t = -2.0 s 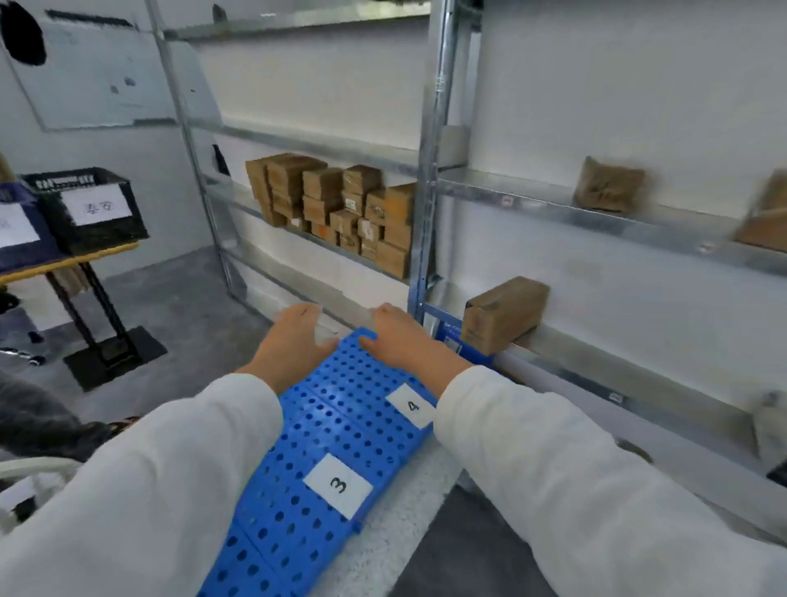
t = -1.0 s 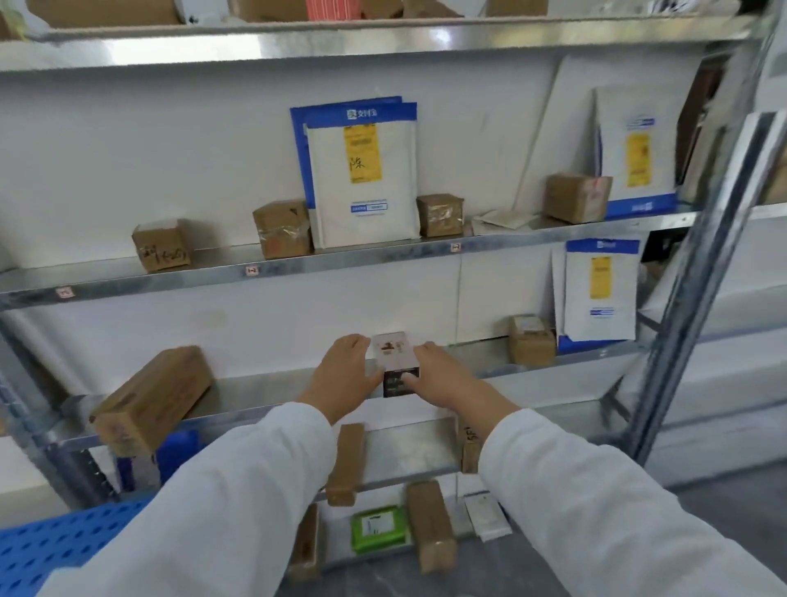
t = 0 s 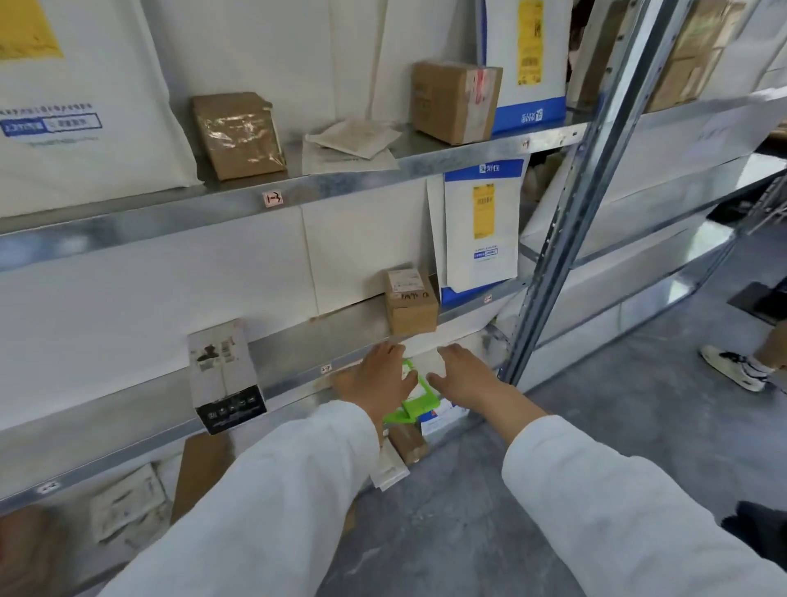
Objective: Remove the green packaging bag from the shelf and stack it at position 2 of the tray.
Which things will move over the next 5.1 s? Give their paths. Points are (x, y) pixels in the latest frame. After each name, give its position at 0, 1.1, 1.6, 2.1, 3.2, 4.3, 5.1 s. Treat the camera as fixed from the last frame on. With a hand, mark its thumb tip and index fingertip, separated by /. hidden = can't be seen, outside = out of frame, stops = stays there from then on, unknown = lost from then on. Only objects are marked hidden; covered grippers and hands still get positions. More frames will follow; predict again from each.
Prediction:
bunch of green packaging bags: (416, 396) (416, 396) (406, 387) (412, 386) (407, 494) hidden hidden
left hand: (416, 369)/(407, 349) (410, 379)/(400, 378) (394, 393)/(385, 401) (399, 390)/(405, 396) (380, 525)/(371, 515) unknown
right hand: (426, 373)/(441, 352) (430, 378)/(434, 371) (417, 394)/(422, 392) (419, 392)/(425, 388) (428, 492)/(413, 471) outside unknown

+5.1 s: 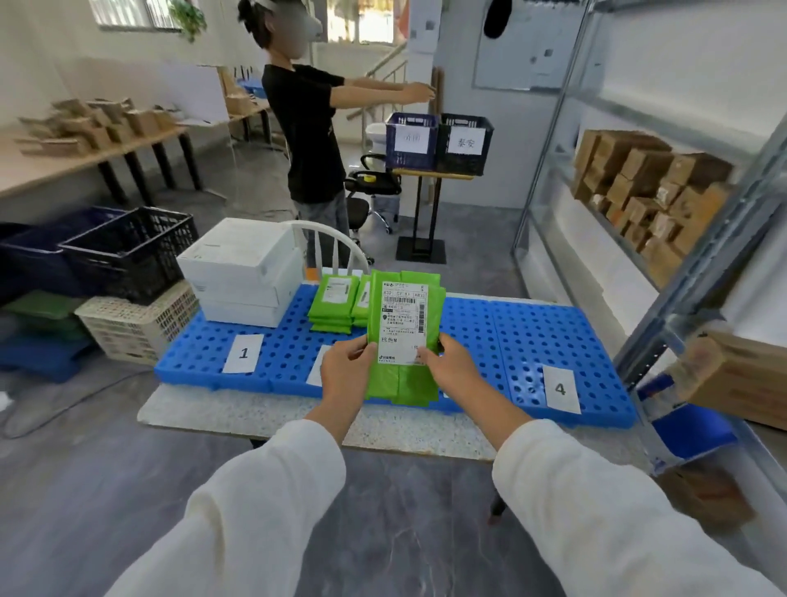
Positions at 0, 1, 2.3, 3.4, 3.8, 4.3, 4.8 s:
bunch of green packaging bags: (403, 336) (354, 281) (379, 312) (375, 294) stops
left hand: (374, 343)/(372, 337) (317, 265)/(316, 266) (356, 286)/(352, 288) (403, 248)/(411, 234) (463, 234)/(469, 218) (669, 385)/(681, 360) (747, 547)/(759, 524)
right hand: (418, 346)/(421, 336) (346, 275)/(358, 271) (376, 294)/(385, 296) (426, 266)/(446, 247) (486, 269)/(512, 253) (697, 426)/(730, 427) outside

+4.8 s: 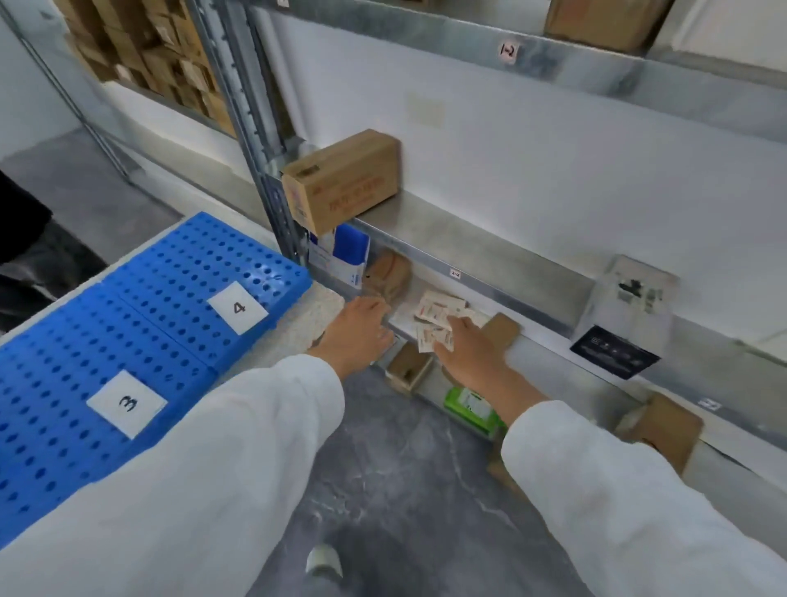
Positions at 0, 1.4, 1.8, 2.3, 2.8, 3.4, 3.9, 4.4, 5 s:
bunch of green packaging bags: (473, 409) (473, 409) (469, 406) (452, 429) (443, 431) (364, 457) (131, 526) outside outside
left hand: (389, 327)/(387, 301) (443, 419)/(437, 414) (455, 414)/(453, 416) (447, 432)/(447, 432) (423, 428)/(429, 433) (330, 473)/(336, 459) (67, 561)/(71, 587) outside outside
right hand: (436, 340)/(449, 319) (464, 415)/(471, 407) (464, 405)/(478, 396) (456, 417)/(458, 428) (451, 431)/(449, 424) (385, 464)/(378, 451) (167, 525)/(163, 492) outside outside

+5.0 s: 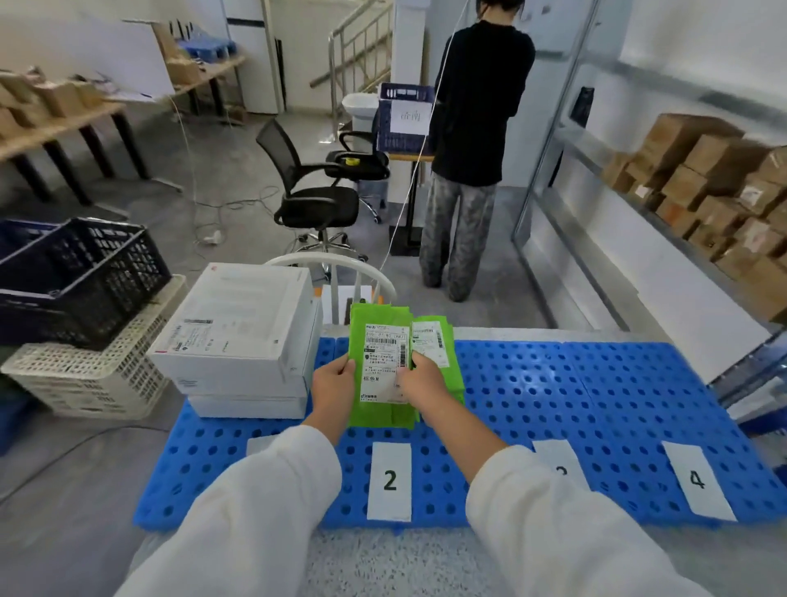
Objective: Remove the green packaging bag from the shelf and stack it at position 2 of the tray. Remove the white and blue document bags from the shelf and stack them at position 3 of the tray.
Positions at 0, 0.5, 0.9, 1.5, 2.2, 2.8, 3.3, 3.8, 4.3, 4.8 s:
left hand: (350, 363)/(364, 356) (355, 347)/(369, 342) (356, 356)/(365, 356) (357, 358)/(365, 361) (388, 317)/(391, 300) (444, 276)/(440, 249) (753, 299)/(757, 247) outside unknown
right hand: (404, 369)/(400, 354) (396, 356)/(396, 349) (392, 361)/(399, 350) (442, 354)/(465, 336) (435, 324)/(452, 307) (499, 298)/(526, 274) outside unknown

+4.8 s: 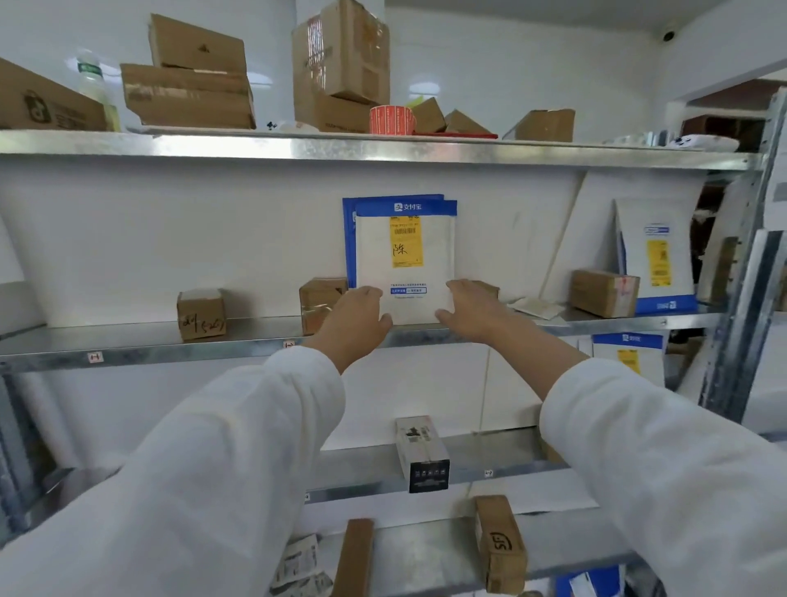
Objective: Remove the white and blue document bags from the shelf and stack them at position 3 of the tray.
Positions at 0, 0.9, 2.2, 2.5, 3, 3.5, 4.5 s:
white and blue document bags: (405, 261) (397, 257) (410, 253) (419, 244) (423, 263) (366, 291) outside
left hand: (386, 309)/(378, 290) (376, 271)/(366, 254) (357, 259)/(363, 264) (363, 251)/(372, 253) (367, 260)/(367, 265) (298, 297)/(298, 307) outside
right hand: (439, 310)/(449, 290) (432, 272)/(445, 269) (434, 267)/(442, 268) (444, 256)/(448, 257) (445, 268)/(452, 273) (397, 292)/(405, 294) outside/(32, 543)

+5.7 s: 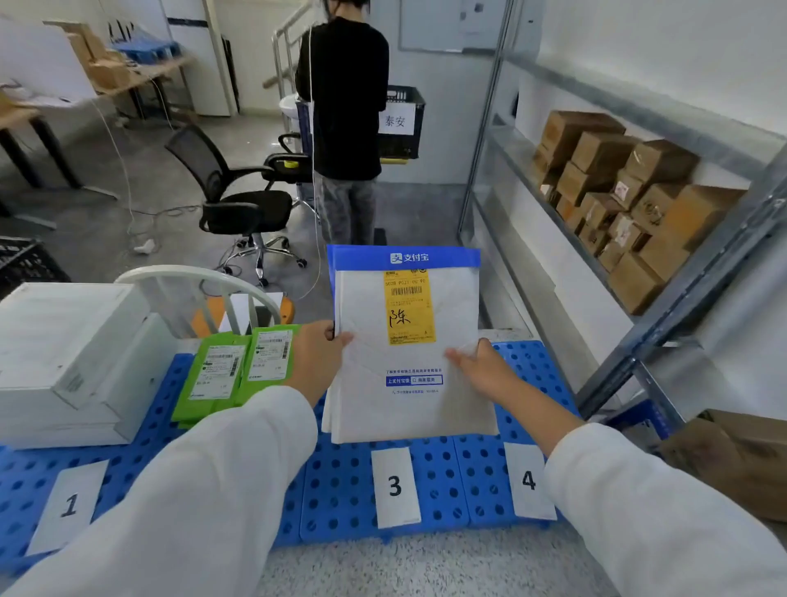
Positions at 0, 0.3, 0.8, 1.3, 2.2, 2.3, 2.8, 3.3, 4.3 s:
white and blue document bags: (408, 343) (398, 341) (384, 346) (377, 360) (375, 337) (375, 337) (375, 337) hidden hidden
left hand: (351, 331)/(344, 344) (350, 336)/(348, 343) (342, 344)/(343, 351) (344, 367)/(339, 364) (460, 341)/(460, 317) (488, 342)/(490, 313) outside unknown
right hand: (447, 347)/(463, 351) (433, 344)/(451, 347) (412, 356)/(430, 363) (406, 370)/(425, 377) (489, 356)/(513, 327) (520, 363)/(549, 336) outside unknown

